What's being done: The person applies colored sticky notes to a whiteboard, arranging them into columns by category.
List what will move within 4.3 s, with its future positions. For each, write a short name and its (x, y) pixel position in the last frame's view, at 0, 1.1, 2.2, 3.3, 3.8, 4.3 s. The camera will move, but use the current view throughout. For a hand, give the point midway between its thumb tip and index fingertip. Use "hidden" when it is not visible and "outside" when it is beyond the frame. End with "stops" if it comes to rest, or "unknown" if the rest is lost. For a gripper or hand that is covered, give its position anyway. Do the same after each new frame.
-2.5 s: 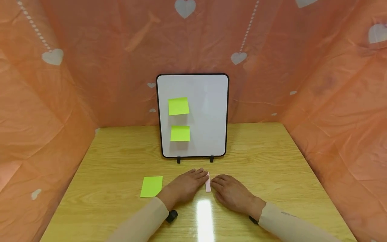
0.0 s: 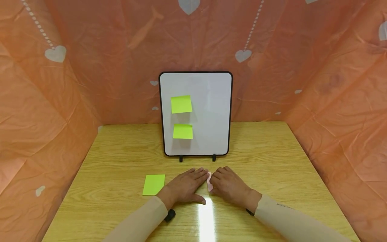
right hand: (209, 189) (208, 189) (210, 186) (211, 180) stops

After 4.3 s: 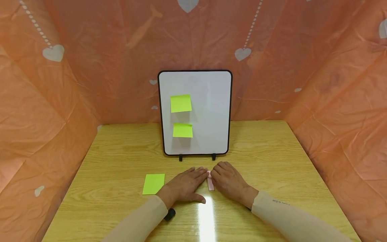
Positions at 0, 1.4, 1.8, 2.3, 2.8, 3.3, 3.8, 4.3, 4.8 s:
narrow pink sticky note: (210, 175) (209, 175) (209, 175) (210, 175) (210, 171) (216, 136) (216, 109) (215, 101) (213, 102)
left hand: (205, 186) (207, 197) (206, 198) (206, 198) (206, 200) stops
right hand: (211, 177) (209, 177) (209, 177) (209, 176) (210, 168) (215, 139) (216, 110) (215, 101) (214, 102)

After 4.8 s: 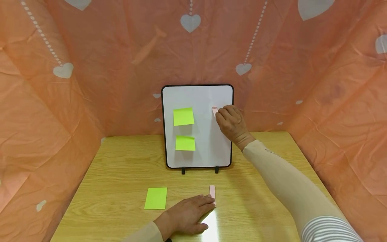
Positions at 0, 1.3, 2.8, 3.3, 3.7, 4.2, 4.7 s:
right hand: (216, 114) (215, 115) (213, 117) (214, 118) (214, 118) (212, 120) (212, 123)

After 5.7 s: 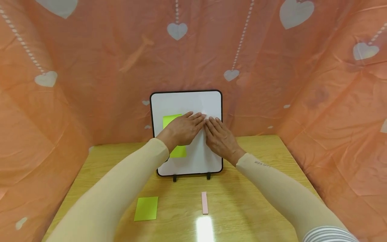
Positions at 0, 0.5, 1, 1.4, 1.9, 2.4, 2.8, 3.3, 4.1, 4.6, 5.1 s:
left hand: (199, 127) (199, 124) (199, 123) (196, 122) (200, 123) (198, 122) (201, 123) (198, 123) (195, 124) (194, 131) (185, 161)
right hand: (204, 131) (205, 132) (205, 132) (205, 133) (205, 134) (205, 135) (205, 135) (204, 135) (202, 142) (206, 145) (212, 162)

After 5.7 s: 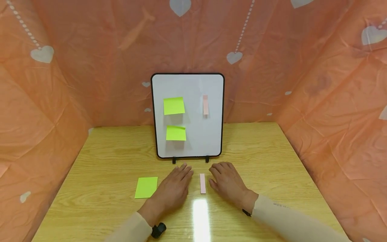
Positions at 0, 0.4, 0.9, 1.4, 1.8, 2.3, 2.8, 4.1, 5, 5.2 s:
left hand: (189, 179) (196, 186) (199, 190) stops
right hand: (208, 175) (203, 188) (201, 192) (201, 193) (201, 190) (200, 189) (201, 192) (201, 187) (203, 184) (204, 183)

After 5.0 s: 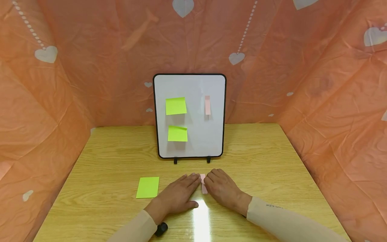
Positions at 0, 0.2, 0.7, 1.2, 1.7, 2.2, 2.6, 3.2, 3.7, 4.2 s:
narrow pink sticky note: (203, 180) (204, 180) (203, 180) (204, 178) (204, 178) (205, 173) (205, 170) (205, 167) (212, 144) (209, 133)
left hand: (197, 192) (194, 195) (200, 204) stops
right hand: (204, 184) (205, 184) (204, 184) (204, 179) (204, 178) (205, 170) (205, 167) (205, 165) (211, 148) (210, 137)

